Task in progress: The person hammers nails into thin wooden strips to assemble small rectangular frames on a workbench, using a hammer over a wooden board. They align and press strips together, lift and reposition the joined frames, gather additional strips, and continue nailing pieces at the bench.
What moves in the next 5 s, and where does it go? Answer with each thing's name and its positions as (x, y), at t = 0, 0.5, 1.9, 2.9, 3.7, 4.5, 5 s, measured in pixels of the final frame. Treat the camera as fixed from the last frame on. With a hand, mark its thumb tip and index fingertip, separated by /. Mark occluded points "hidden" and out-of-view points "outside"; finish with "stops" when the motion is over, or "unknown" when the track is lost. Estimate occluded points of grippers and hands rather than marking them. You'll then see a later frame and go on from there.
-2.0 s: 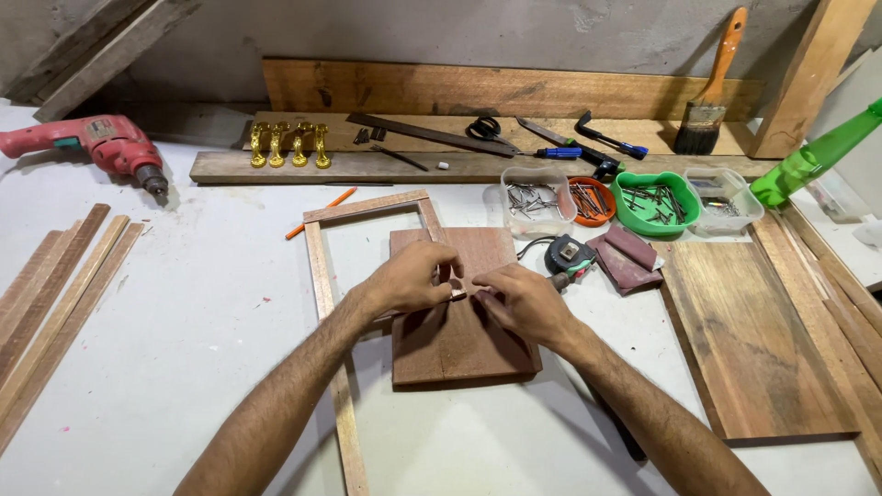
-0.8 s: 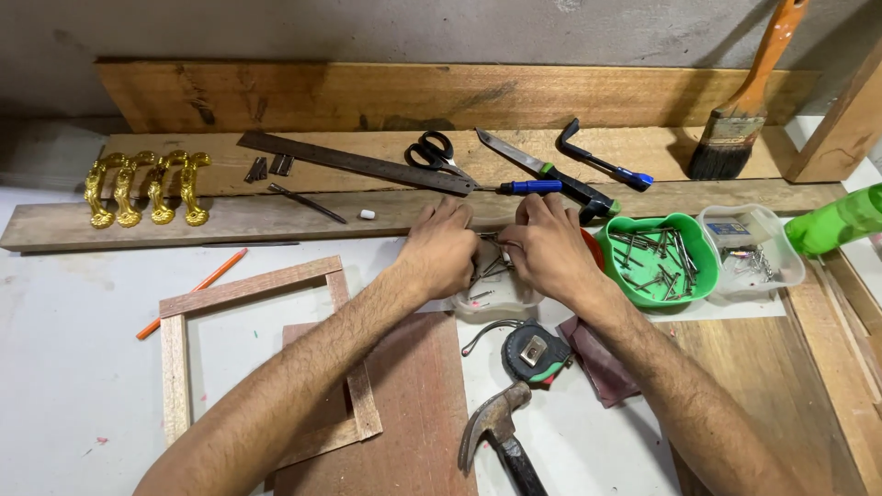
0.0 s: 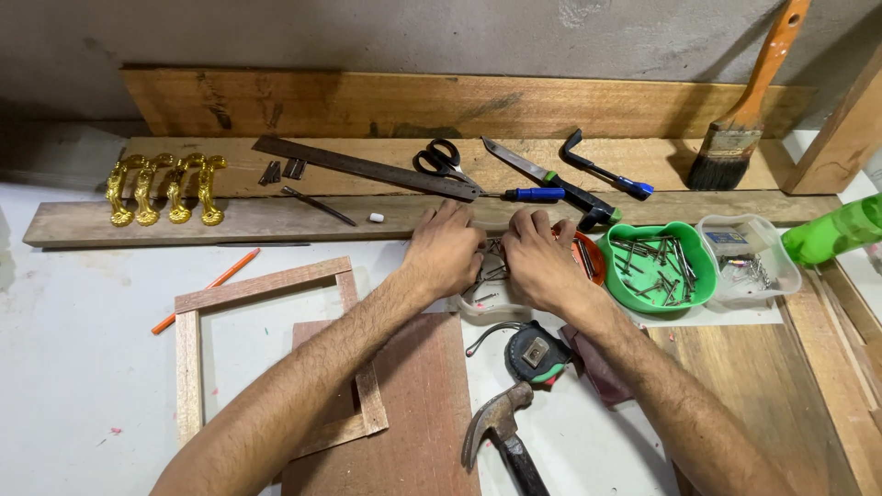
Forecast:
claw hammer with black handle: (514, 452) (514, 452) (540, 466) (484, 480) (489, 477) (488, 446) (472, 395)
wooden strip frame with one long leg: (289, 424) (289, 424) (281, 407) (276, 412) (277, 410) (300, 410) (312, 387)
small metal nail: (496, 248) (504, 278) (381, 404) (378, 410) (369, 402) hidden hidden
left hand: (477, 259)/(474, 247) (496, 288)/(499, 273) (378, 405)/(374, 398) (380, 423)/(366, 410) (373, 414)/(366, 396) (322, 409)/(313, 380) (335, 367)/(325, 352)
right hand: (520, 268)/(514, 243) (508, 281)/(516, 276) (475, 491)/(484, 468) outside/(419, 492) outside/(420, 473) (400, 482)/(421, 428) (392, 423)/(406, 370)

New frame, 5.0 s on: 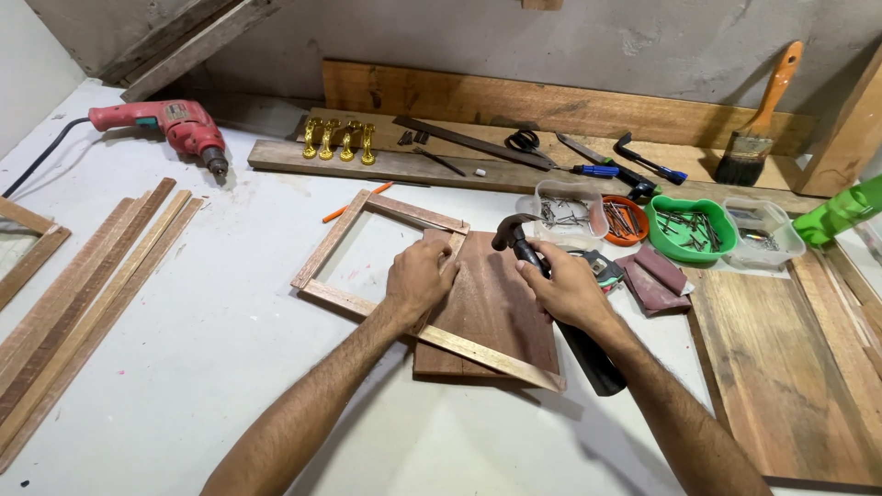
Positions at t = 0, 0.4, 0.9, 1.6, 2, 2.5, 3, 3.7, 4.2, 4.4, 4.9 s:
claw hammer with black handle: (554, 292) (547, 274) (545, 265) (516, 250) (515, 242) (510, 228) (514, 243) (518, 241) (524, 244) (522, 246) (516, 252)
left hand: (457, 263)/(447, 255) (457, 242)/(457, 221) (463, 232)/(453, 225) (466, 247)/(451, 236) (465, 246)/(451, 237) (469, 247)/(451, 233) (469, 255)/(449, 236) (473, 254)/(446, 230) (473, 245)/(449, 224) (473, 246)/(448, 224) (471, 255)/(446, 225)
right hand: (519, 267)/(523, 245) (512, 252)/(519, 236) (511, 247)/(517, 233) (486, 236)/(488, 236) (484, 232)/(487, 230) (482, 216)/(484, 209) (484, 230)/(488, 232) (484, 225)/(485, 217) (484, 229)/(489, 226) (481, 231)/(484, 232) (481, 238)/(486, 233)

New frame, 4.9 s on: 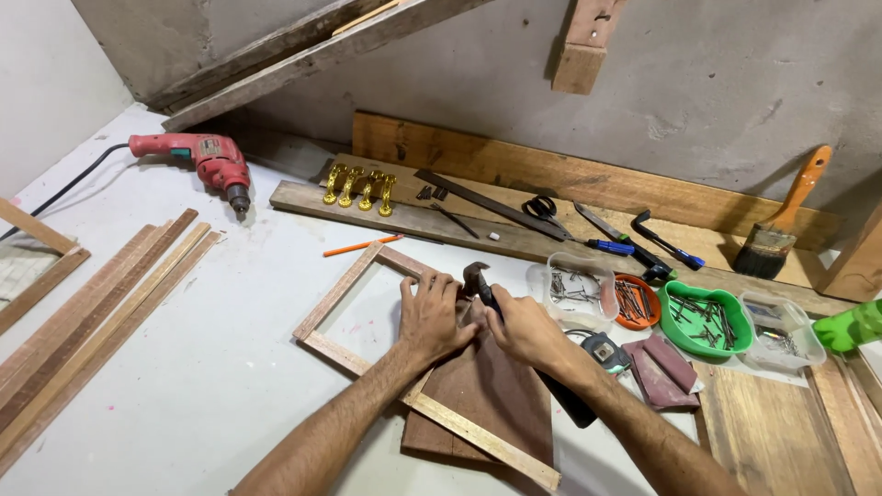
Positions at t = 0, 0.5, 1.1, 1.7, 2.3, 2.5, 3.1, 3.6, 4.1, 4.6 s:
claw hammer with black handle: (521, 336) (512, 324) (520, 361) (507, 414) (316, 386) stops
wooden strip frame with one long leg: (430, 366) (430, 365) (430, 363) (418, 335) (364, 281) (361, 276) (352, 227) (347, 225) (349, 226) (354, 235)
left hand: (478, 321)/(455, 287) (479, 321)/(454, 288) (469, 307)/(445, 282) (445, 298)/(428, 293) (366, 242)/(336, 237) (354, 253)/(322, 239) (274, 261)/(279, 243) (257, 218)/(278, 246) (260, 220)/(279, 248) (261, 227)/(282, 256)
right hand: (488, 309)/(494, 303) (491, 305)/(493, 292) (503, 320)/(508, 316) (501, 352)/(519, 335) (436, 388)/(429, 340) (389, 337)/(386, 325) (424, 249)/(413, 243) (417, 219)/(406, 235) (412, 212)/(406, 235) (422, 224)/(422, 210)

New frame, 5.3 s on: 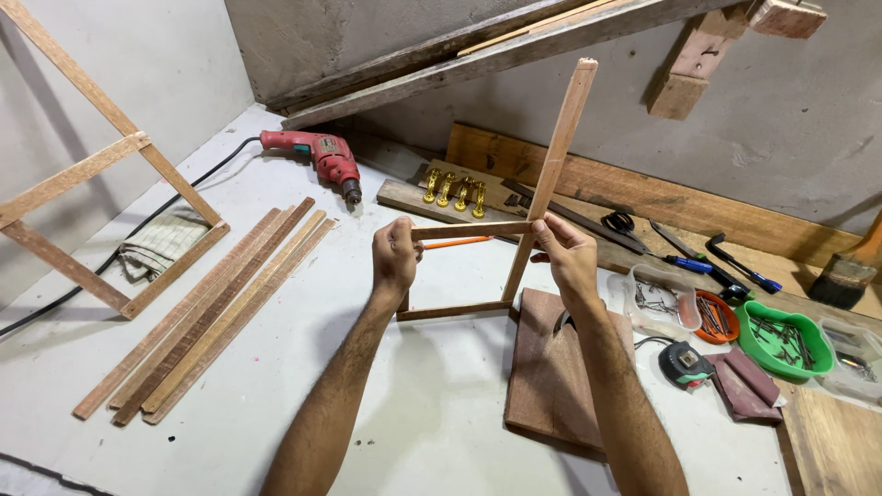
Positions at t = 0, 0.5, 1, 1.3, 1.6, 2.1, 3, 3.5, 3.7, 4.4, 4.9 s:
wooden strip frame with one long leg: (475, 229) (408, 209) (235, 213) (65, 227) outside (24, 216) (170, 177) (358, 224) (408, 232) (439, 243) (293, 218)
wooden strip frame with one long leg: (80, 172) (80, 172) (80, 172) (80, 172) (80, 172) (84, 182) (286, 156) (472, 185) (494, 201) (502, 187) (451, 167)
left hand: (403, 215)/(415, 241) (316, 220)/(347, 251) (180, 283)/(199, 288) outside/(29, 327) outside outside/(11, 309) (108, 240)/(138, 253) (292, 238)/(298, 261) (348, 236)/(347, 255) (374, 245)/(373, 269) (229, 236)/(237, 260)
right hand: (538, 226)/(535, 214) (472, 257)/(473, 252) (320, 266)/(320, 263) (243, 237)/(236, 247) (173, 260)/(171, 256) (159, 247)/(166, 243) (348, 215)/(351, 210) (510, 248)/(505, 237) (511, 261)/(510, 250) (458, 258)/(453, 254) (481, 234)/(483, 228)

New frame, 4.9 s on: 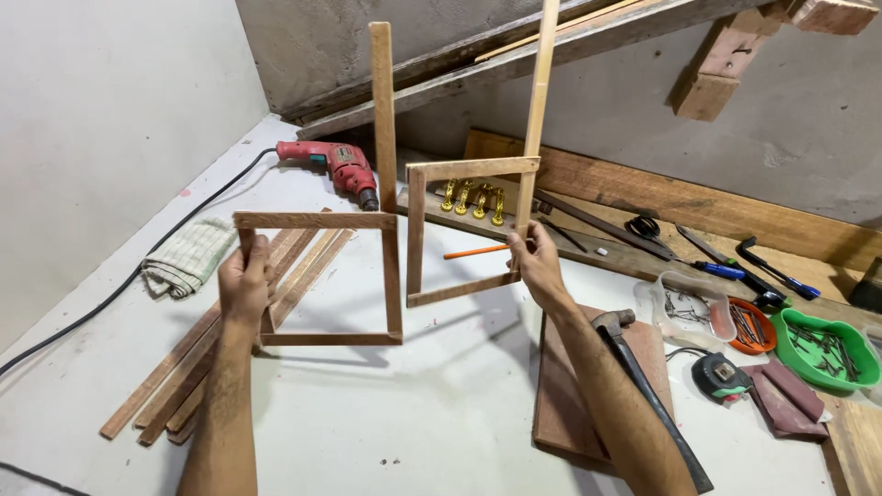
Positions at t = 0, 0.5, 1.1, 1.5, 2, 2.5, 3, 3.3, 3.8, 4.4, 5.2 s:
wooden strip frame with one long leg: (324, 220) (416, 236) (470, 258) (479, 248) (473, 241) (470, 241) (454, 217) (465, 199) (455, 269) (451, 215) (419, 214)
wooden strip frame with one long leg: (480, 168) (468, 182) (485, 203) (488, 202) (485, 203) (487, 207) (488, 216) (493, 224) (479, 284) (496, 229) (477, 220)
left hand: (263, 239)/(270, 263) (351, 252)/(353, 276) (405, 257)/(406, 271) (415, 269)/(413, 283) (412, 288)/(414, 296) (407, 291)/(408, 301) (399, 268)/(402, 274) (418, 273)/(416, 277) (433, 257)/(449, 272) (480, 275)/(472, 247) (464, 307)/(453, 276)
right hand: (510, 235)/(510, 229) (510, 253)/(504, 249) (524, 271)/(519, 261) (518, 287)/(515, 277) (521, 290)/(519, 275) (520, 299)/(520, 280) (493, 325)/(494, 287) (491, 282)/(475, 268) (471, 263)/(452, 273) (497, 266)/(474, 266) (483, 294)/(476, 275)

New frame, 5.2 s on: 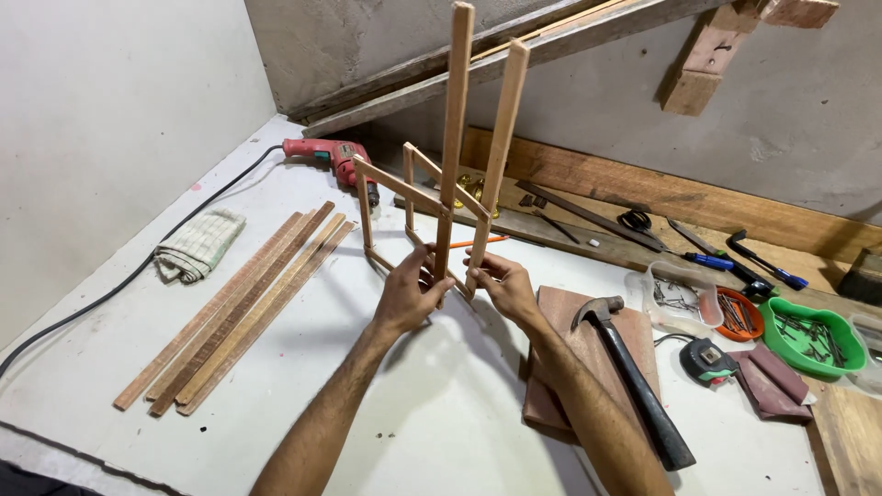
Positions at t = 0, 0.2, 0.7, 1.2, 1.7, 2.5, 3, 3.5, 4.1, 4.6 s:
wooden strip frame with one long leg: (411, 193) (417, 203) (408, 207) (420, 197) (432, 193) (456, 182) (424, 186) (176, 177) (92, 194) (84, 181)
wooden strip frame with one long leg: (462, 193) (458, 186) (455, 180) (457, 172) (438, 177) (467, 168) (426, 167) (173, 158) (95, 185) (106, 175)
left hand: (453, 281)/(443, 252) (452, 289)/(444, 268) (450, 290)/(436, 274) (456, 285)/(444, 271) (473, 275)/(463, 269) (497, 267)/(482, 252) (366, 249)/(325, 218) (147, 246)/(147, 269) (91, 261)/(74, 277) (82, 257)/(34, 262)
right hand: (473, 271)/(466, 254) (473, 273)/(468, 258) (469, 283)/(463, 267) (466, 275)/(463, 262) (470, 274)/(459, 261) (481, 280)/(485, 251) (457, 276)/(456, 254) (268, 239)/(262, 220) (213, 237)/(217, 235) (238, 241)/(236, 239)

